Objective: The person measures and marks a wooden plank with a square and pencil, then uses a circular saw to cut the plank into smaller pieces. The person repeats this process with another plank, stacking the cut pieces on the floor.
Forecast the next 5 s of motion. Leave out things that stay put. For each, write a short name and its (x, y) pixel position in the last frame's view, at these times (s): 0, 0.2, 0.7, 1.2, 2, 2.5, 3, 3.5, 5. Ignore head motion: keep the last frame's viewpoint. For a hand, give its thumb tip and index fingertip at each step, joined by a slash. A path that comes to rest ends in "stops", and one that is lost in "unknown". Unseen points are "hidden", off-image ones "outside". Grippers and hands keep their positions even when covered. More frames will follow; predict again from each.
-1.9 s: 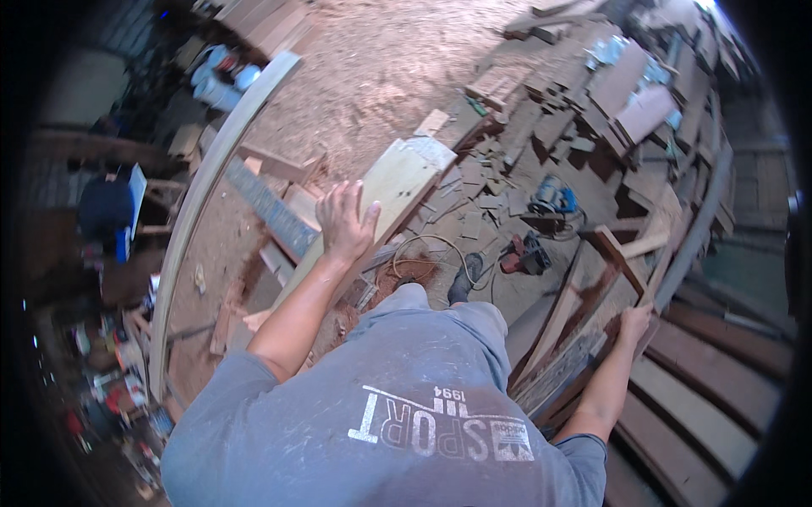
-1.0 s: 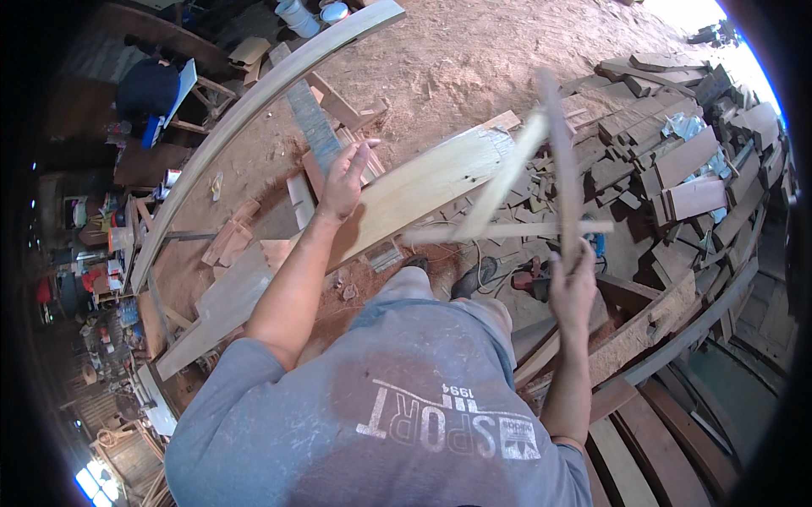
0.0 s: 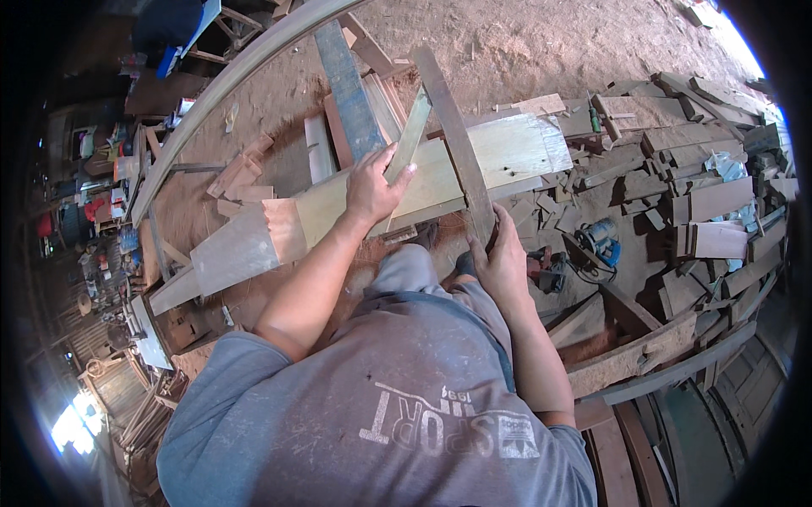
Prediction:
wooden triangular square guide: (454, 157) (451, 156) (452, 155) (452, 159) (302, 170) (412, 168) (458, 156) (459, 146) (460, 144)
red circular saw: (546, 270) (546, 270) (546, 270) (546, 270) (547, 275) (542, 281) (610, 249) (555, 247) (538, 245)
left hand: (412, 168)/(393, 145) (413, 169)/(395, 145) (411, 169)/(394, 148) (412, 167)/(413, 139) (305, 177)/(304, 158) (378, 176)/(384, 149) (412, 167)/(419, 140) (417, 166)/(423, 138) (423, 164)/(413, 141)
right hand: (473, 239)/(497, 206) (473, 240)/(498, 206) (471, 242)/(497, 207) (526, 237)/(533, 232) (536, 246)/(540, 250) (551, 279)/(560, 274) (609, 259)/(624, 241) (557, 274)/(570, 266) (537, 269)/(548, 251)

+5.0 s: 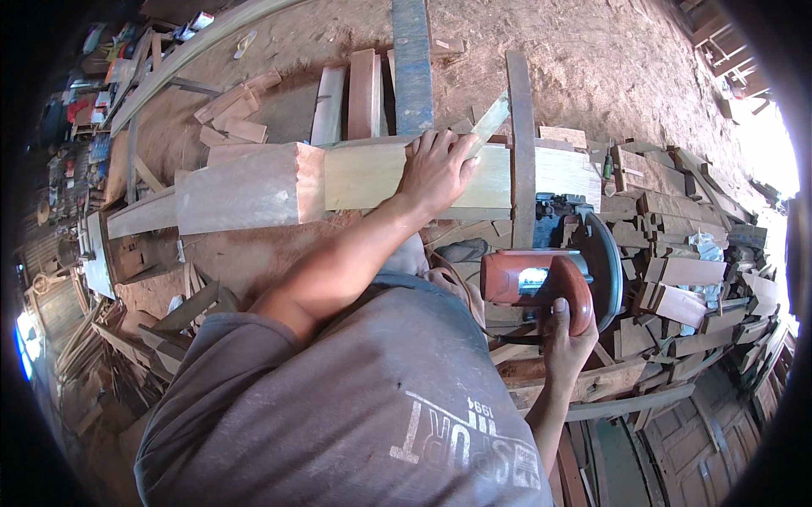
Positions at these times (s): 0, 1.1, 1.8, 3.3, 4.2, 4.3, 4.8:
wooden triangular square guide: (518, 158) (514, 149) (517, 157) (514, 152) (517, 142) stops
red circular saw: (554, 273) (554, 270) (553, 272) (561, 234) (558, 210) (559, 208) (561, 194)
right hand: (560, 297)/(568, 282) (563, 293)/(567, 278) (560, 298)/(563, 287) (558, 251)/(560, 246) (563, 221)/(567, 211) (564, 218)/(568, 208) (568, 200)/(568, 191)

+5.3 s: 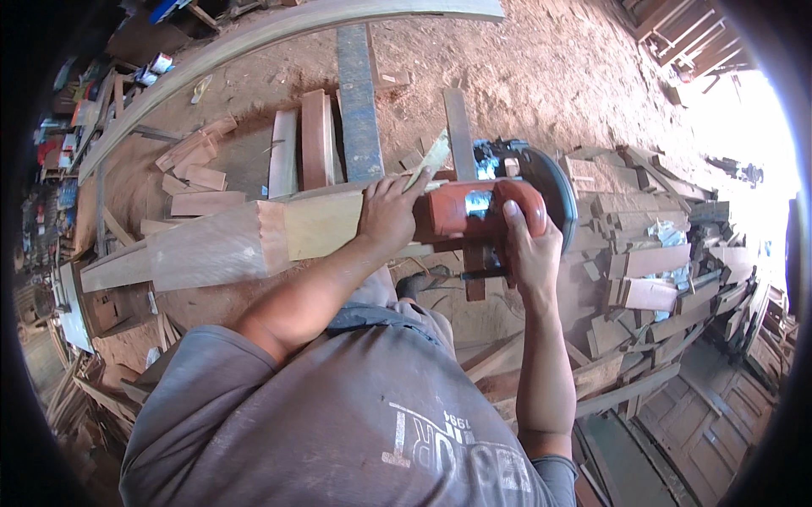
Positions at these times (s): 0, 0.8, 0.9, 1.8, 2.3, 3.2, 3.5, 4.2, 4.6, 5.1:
wooden triangular square guide: (461, 162) (452, 121) (453, 125) (356, 188) (379, 192) (440, 194) (446, 186) (586, 367) (574, 382) (573, 386)
red circular saw: (501, 207) (506, 186) (517, 204) (466, 314) (479, 304) stops
left hand: (404, 205)/(427, 170) (416, 196)/(414, 178) (416, 193)/(417, 171) (354, 185)/(349, 157) (364, 193)/(361, 166) (404, 194)/(410, 167) (408, 186)/(409, 160) (406, 167)/(403, 154) (407, 173)/(398, 156) (414, 172)/(399, 147)
right hand: (509, 206)/(509, 199) (514, 187)/(518, 185) (522, 219)/(528, 212) (474, 300)/(478, 310) (506, 246)/(511, 243) (548, 250)/(573, 201) (465, 264)/(456, 274) (568, 394)/(553, 389) (555, 399)/(537, 402) (511, 447)/(504, 448)

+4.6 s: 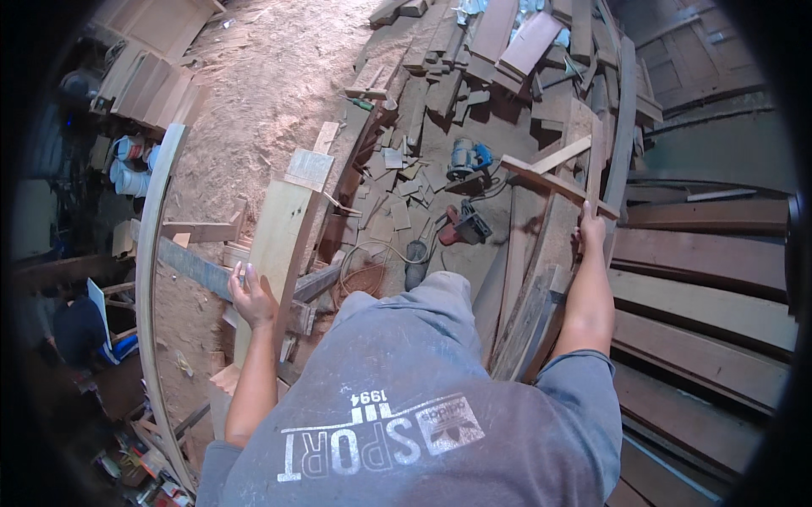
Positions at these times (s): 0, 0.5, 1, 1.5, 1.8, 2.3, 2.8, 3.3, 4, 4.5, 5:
pale plank with dark knots: (277, 251) (277, 251) (277, 262) (280, 262) (273, 263) (296, 268) (234, 273) outside (340, 459) (310, 402) (264, 334)
left hand: (248, 266)/(242, 263) (254, 258)/(240, 258) (267, 255)/(238, 252) (280, 248)/(270, 263) (277, 256)/(262, 258) (309, 249)/(284, 245) (279, 320)/(255, 321) (296, 489)/(295, 485) (343, 454)/(352, 436) (314, 412)/(331, 407) (305, 394)/(306, 396)
right hand: (586, 200)/(583, 220) (602, 283)/(599, 291) (561, 297)/(565, 289) (304, 247)/(315, 248) (288, 245)/(302, 254) (319, 228)/(325, 236) (252, 232)/(250, 213) (292, 491)/(261, 480) (339, 450)/(339, 435) (308, 400)/(308, 381) (265, 330)/(258, 312)

